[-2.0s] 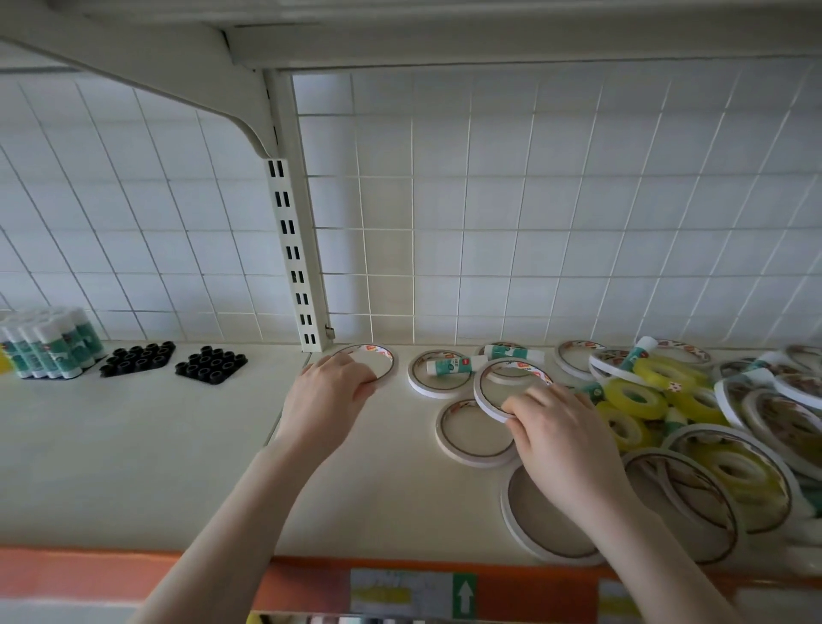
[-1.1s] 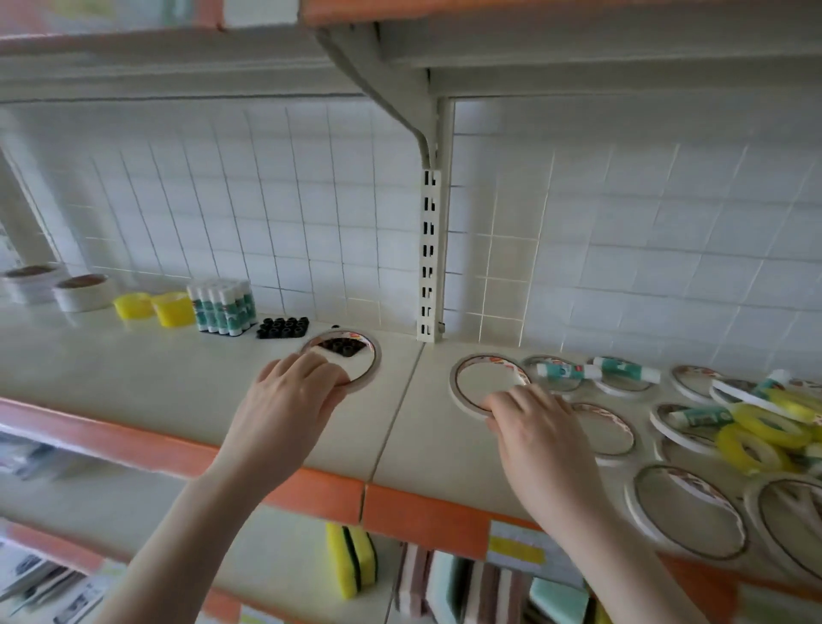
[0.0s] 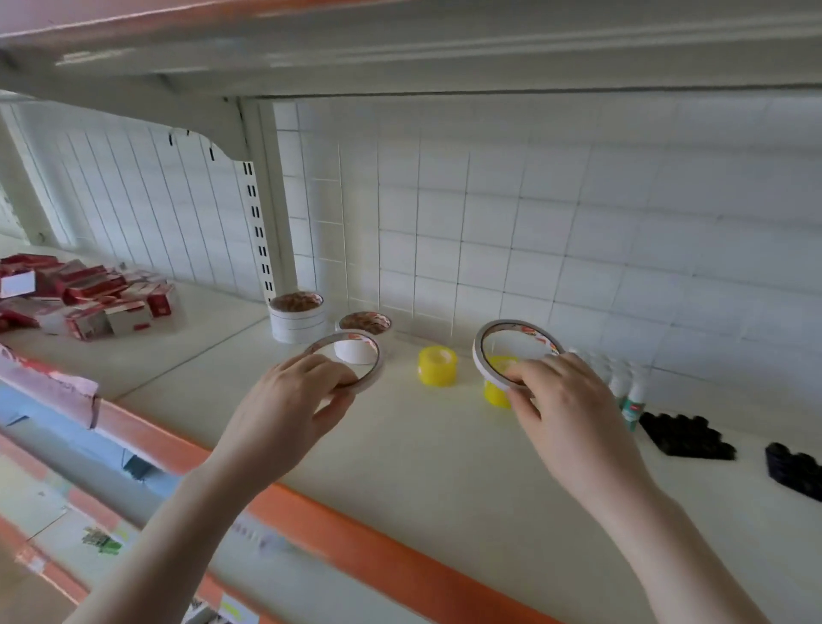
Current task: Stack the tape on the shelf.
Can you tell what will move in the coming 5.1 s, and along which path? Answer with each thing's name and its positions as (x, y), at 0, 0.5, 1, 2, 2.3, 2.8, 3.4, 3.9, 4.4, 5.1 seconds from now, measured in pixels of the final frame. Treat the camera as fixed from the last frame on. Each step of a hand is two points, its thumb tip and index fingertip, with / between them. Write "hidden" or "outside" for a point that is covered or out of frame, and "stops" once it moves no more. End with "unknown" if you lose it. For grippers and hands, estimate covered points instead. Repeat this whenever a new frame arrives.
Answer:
white double-sided tape roll: (343, 363) (232, 303) (212, 295) (232, 295) (228, 295) (232, 287) (280, 286) (284, 292) stops
white double-sided tape roll: (519, 358) (398, 322) (357, 315) (360, 319) stops
left hand: (351, 391)/(351, 392) (239, 328)/(246, 336) (219, 319)/(229, 329) (239, 318)/(246, 327) (237, 318)/(245, 326) (242, 310)/(250, 316) (289, 297)/(294, 299) (293, 307)/(293, 311) (300, 310)/(293, 313) (297, 313)/(299, 312)
right hand: (517, 396)/(516, 393) (394, 350)/(386, 350) (350, 321)/(352, 322) (348, 333)/(350, 333) (347, 332)/(347, 332) (352, 340)/(347, 326) (376, 344)/(383, 339) (387, 371)/(385, 369) (382, 359)/(387, 367) (390, 359)/(392, 366)

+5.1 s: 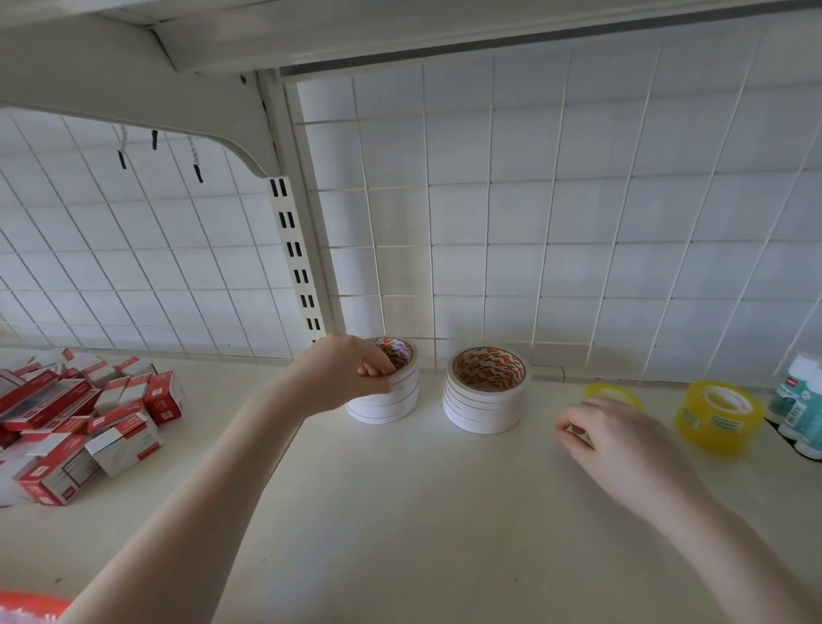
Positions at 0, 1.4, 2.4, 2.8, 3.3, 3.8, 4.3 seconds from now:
left hand: (394, 381)/(395, 379) (424, 477)/(411, 434) outside outside outside outside outside
right hand: (558, 421)/(557, 428) (651, 446)/(653, 441) outside unknown

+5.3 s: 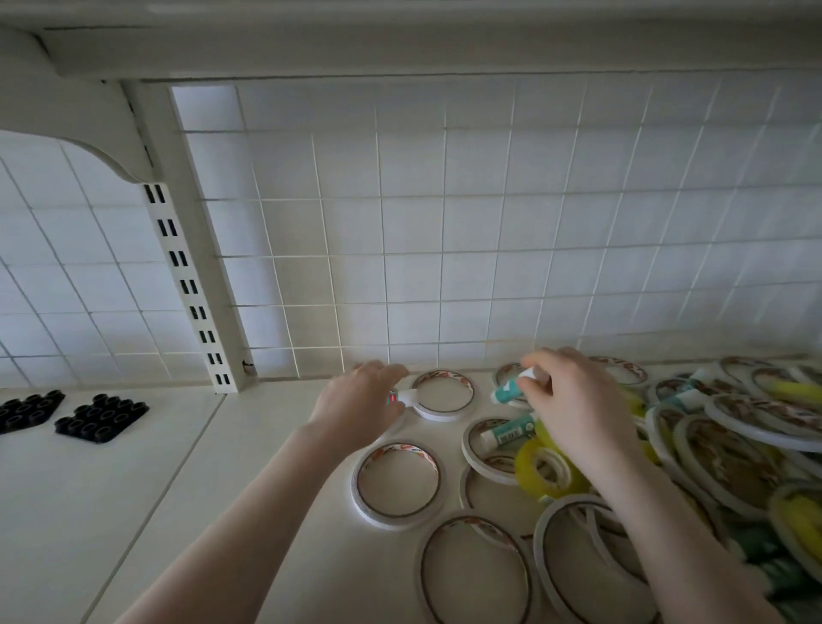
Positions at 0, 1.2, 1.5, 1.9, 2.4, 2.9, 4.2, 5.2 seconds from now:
green and white glue stick: (397, 398) (97, 491) outside outside outside outside outside outside
green and white glue stick: (518, 386) (318, 455) (80, 500) outside outside outside outside outside
left hand: (401, 395)/(409, 365) (123, 466)/(90, 455) outside outside outside outside outside (7, 353)/outside
right hand: (525, 367)/(524, 354) (313, 420)/(311, 409) (85, 446)/(96, 437) outside outside outside (36, 382)/(63, 380) (111, 394)/(141, 393)

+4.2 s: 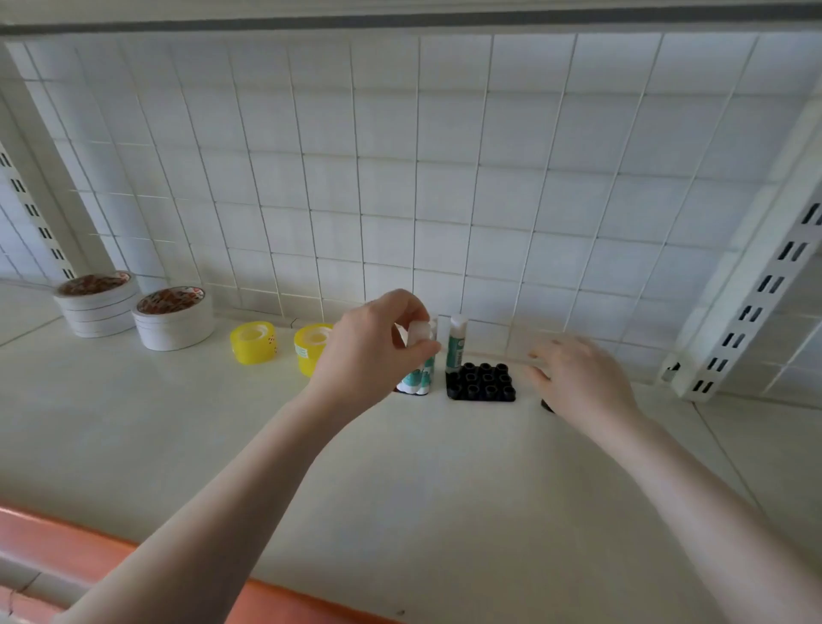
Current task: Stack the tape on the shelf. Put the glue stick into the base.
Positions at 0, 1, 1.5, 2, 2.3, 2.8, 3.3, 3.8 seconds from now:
green and white glue stick: (417, 352) (477, 336) (481, 339) (472, 343) (471, 347) stops
left hand: (434, 344)/(424, 327) (499, 320)/(486, 305) (500, 323)/(489, 308) (487, 327)/(478, 310) (485, 337)/(478, 318) (489, 342)/(486, 322) (497, 340)/(496, 315) (497, 314)/(489, 286)
right hand: (532, 355)/(532, 354) (591, 381)/(592, 382) (592, 383)/(592, 389) (590, 381)/(591, 386) (591, 380)/(592, 386) (590, 382)/(592, 386) (589, 380)/(587, 381) (652, 373)/(649, 391)

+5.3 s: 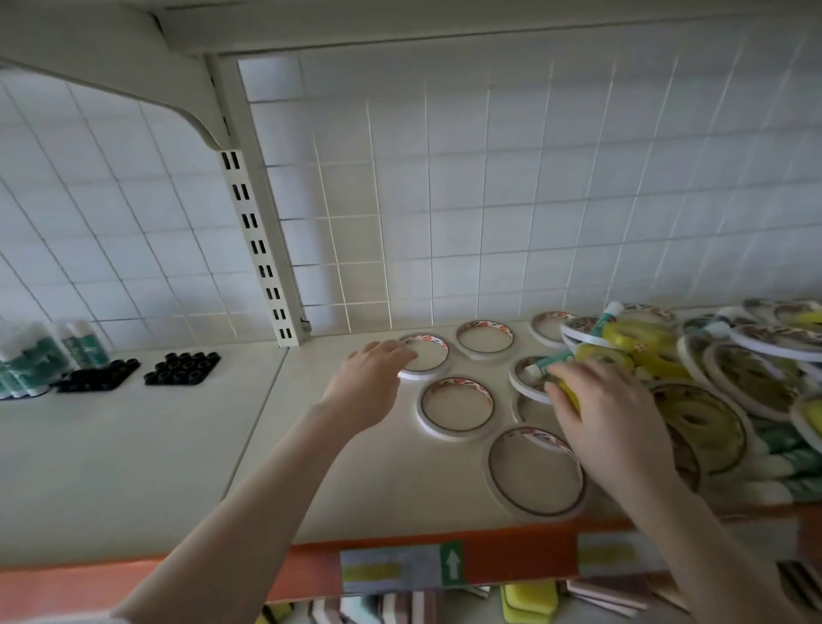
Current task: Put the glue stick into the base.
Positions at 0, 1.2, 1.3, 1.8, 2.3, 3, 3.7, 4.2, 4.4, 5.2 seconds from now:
white double-sided tape roll: (421, 354) (319, 378) (309, 382) (162, 419) outside outside outside outside outside outside
white double-sided tape roll: (456, 407) (453, 410) (439, 408) (368, 401) (52, 417) outside outside outside outside outside
left hand: (393, 369)/(416, 342) (326, 407)/(322, 409) (320, 413)/(316, 417) (172, 458)/(167, 461) outside outside outside outside outside outside
right hand: (554, 390)/(556, 377) (459, 477)/(464, 466) (464, 476)/(459, 464) (363, 450)/(360, 449) (1, 479)/outside outside outside outside outside outside

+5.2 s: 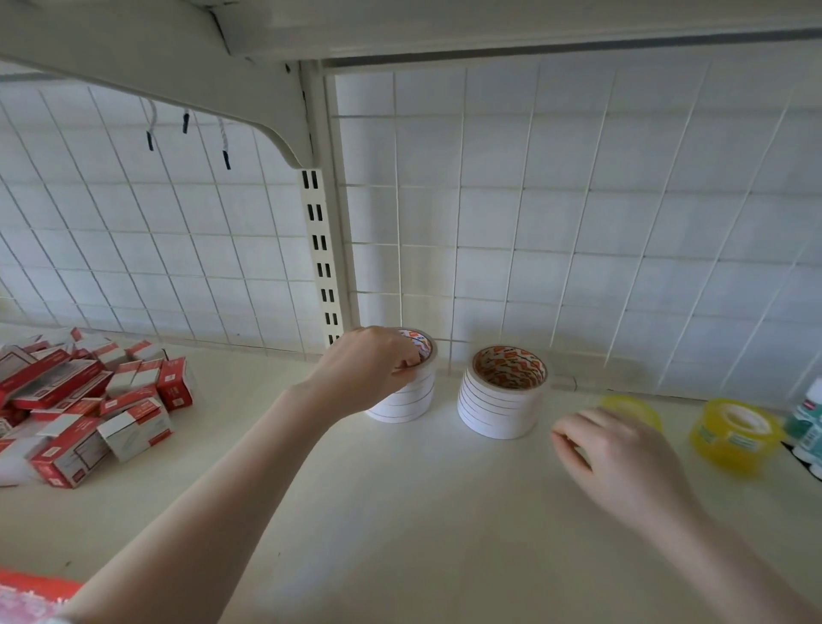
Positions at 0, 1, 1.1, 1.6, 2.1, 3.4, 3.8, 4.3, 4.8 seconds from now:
left hand: (413, 365)/(401, 371) (413, 375)/(413, 373) (412, 376)/(413, 373) (409, 376)/(413, 370) (401, 451)/(395, 407) outside outside outside outside
right hand: (567, 427)/(576, 449) (572, 454)/(585, 461) (573, 455)/(585, 460) (574, 452)/(590, 463) (613, 407)/(613, 414) unknown

